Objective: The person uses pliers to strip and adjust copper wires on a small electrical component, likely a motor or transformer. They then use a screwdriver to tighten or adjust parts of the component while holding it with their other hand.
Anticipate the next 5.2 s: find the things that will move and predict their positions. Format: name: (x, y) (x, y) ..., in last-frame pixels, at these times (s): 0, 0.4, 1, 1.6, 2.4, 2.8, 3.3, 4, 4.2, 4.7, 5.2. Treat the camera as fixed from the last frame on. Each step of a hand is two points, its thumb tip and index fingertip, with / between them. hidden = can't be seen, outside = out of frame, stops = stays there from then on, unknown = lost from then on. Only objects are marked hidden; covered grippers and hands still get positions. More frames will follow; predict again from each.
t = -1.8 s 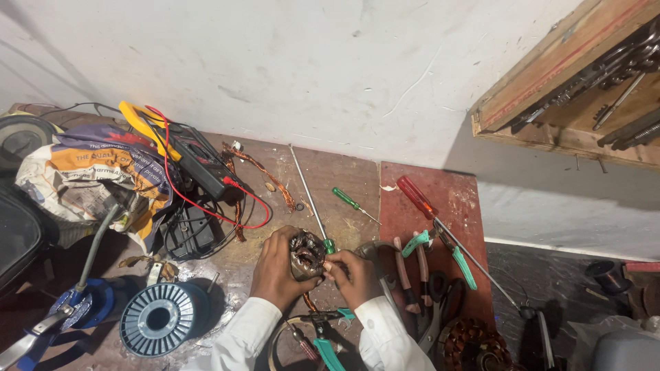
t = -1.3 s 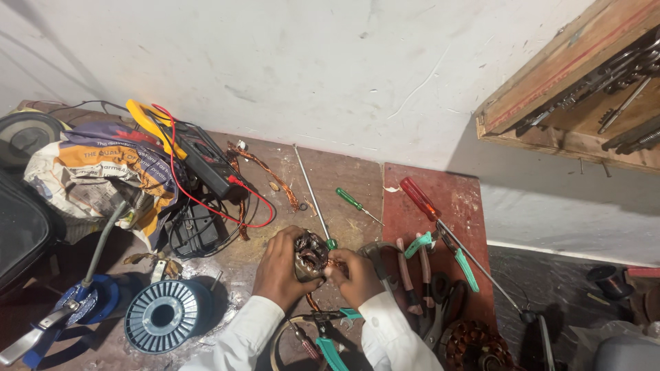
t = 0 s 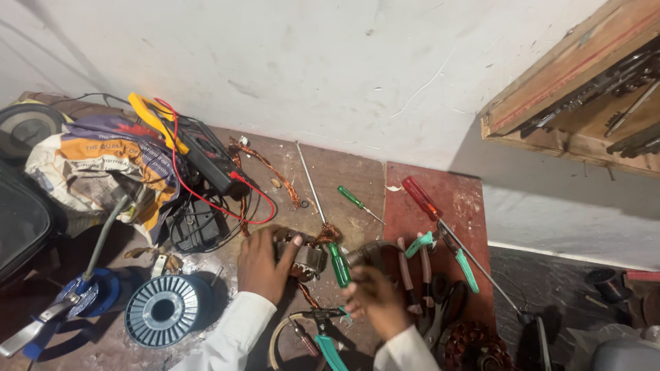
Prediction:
long red-handled screwdriver: (448, 229) (448, 229) (448, 225) (446, 188) (491, 279) (472, 282) (304, 162) (338, 193) (371, 188) (372, 215) (365, 200)
left hand: (300, 242)/(279, 231) (307, 256)/(305, 239) (313, 271)/(298, 226) (322, 247)/(297, 233) (320, 248)/(295, 256) (318, 246)/(296, 251) (313, 250)/(293, 263) (323, 248)/(302, 244) stops
right hand: (352, 287)/(353, 274) (386, 260)/(383, 248) (413, 199)/(422, 188) (437, 190)/(447, 170) (544, 257)/(565, 263) (523, 248)/(533, 267) (277, 116)/(290, 117) (313, 150)/(330, 155) (352, 138)/(370, 149) (360, 169)/(376, 177) (336, 148)/(353, 153)

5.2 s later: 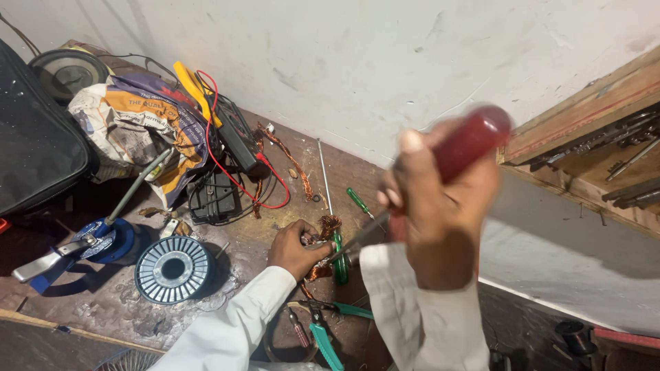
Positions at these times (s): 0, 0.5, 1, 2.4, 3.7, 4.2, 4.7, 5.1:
motor stator with copper windings: (317, 253) (316, 251) (317, 253) (327, 263) (329, 261) (327, 264) (328, 272) (322, 268)
long red-handled screwdriver: (412, 194) (302, 126) (298, 131) (414, 266) stops
left hand: (330, 247)/(309, 237) (334, 248)/(314, 239) (335, 254)/(315, 245) (318, 290)/(322, 274) (314, 286)/(314, 251) (311, 286)/(315, 250) (311, 282)/(322, 259) (299, 292)/(309, 248)
right hand: (408, 139)/(420, 147) (276, 76)/(290, 79) (257, 70)/(278, 62) (333, 297)/(344, 264) (330, 286)/(333, 276) (330, 291)/(334, 274) (326, 294)/(332, 286) (325, 290)/(329, 278)

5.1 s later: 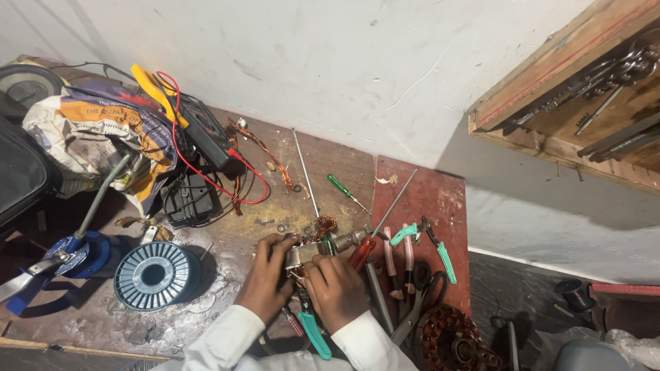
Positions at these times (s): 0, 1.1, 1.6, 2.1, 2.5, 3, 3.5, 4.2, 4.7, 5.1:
motor stator with copper windings: (304, 257) (297, 260) (301, 256) (301, 259) (300, 260) (303, 259) (310, 269) (316, 274) (315, 267) (314, 272)
left hand: (285, 282)/(290, 238) (274, 279)/(283, 250) (275, 277)/(282, 247) (278, 277)/(281, 249) (279, 275)/(280, 249) (282, 272)/(278, 252) (312, 292)/(323, 235) (305, 268)/(324, 249) (303, 263)/(324, 241) (301, 266)/(317, 236)
right hand: (308, 277)/(310, 266) (313, 284)/(308, 276) (318, 289)/(318, 277) (328, 278)/(326, 270) (315, 284)/(318, 271) (346, 273)/(339, 270) (325, 278)/(330, 269) (325, 293)/(326, 289) (325, 295)/(324, 297) (331, 288)/(334, 273)

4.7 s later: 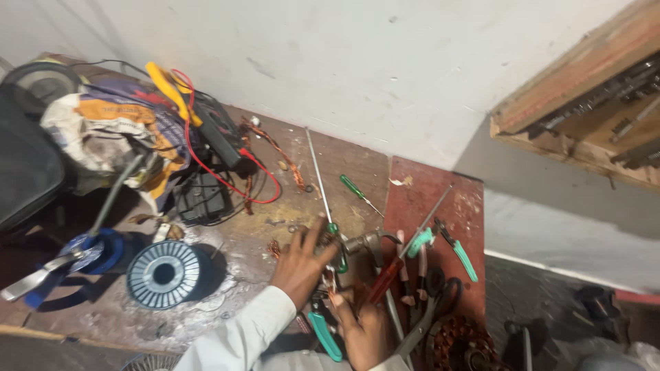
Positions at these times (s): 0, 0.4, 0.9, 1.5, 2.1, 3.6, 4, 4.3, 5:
left hand: (313, 264)/(335, 242) (311, 267)/(328, 237) (314, 267)/(321, 244) (312, 269)/(317, 255) (311, 281)/(317, 254) (297, 277)/(314, 245) stops
right hand: (335, 297)/(334, 299) (342, 290)/(345, 275) (331, 297)/(337, 288) (345, 288)/(333, 289) (382, 256)/(369, 251) (361, 202)/(354, 204) (341, 214)/(343, 224) (345, 213)/(353, 221) (362, 209)/(369, 217)

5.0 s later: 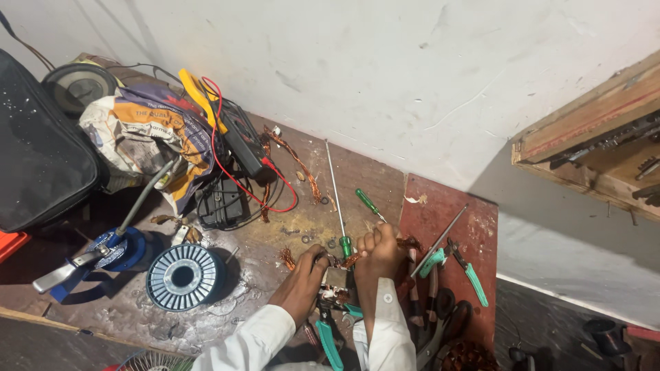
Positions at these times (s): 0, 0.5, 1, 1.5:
motor stator with copper windings: (335, 277) (333, 279) (313, 256) (313, 242)
left hand: (309, 285)/(326, 258) (305, 286)/(327, 259) (302, 234)/(327, 236) (282, 203)/(294, 188)
right hand: (379, 224)/(385, 233) (363, 246)/(366, 232) (376, 322)/(355, 271) (313, 268)/(310, 285)

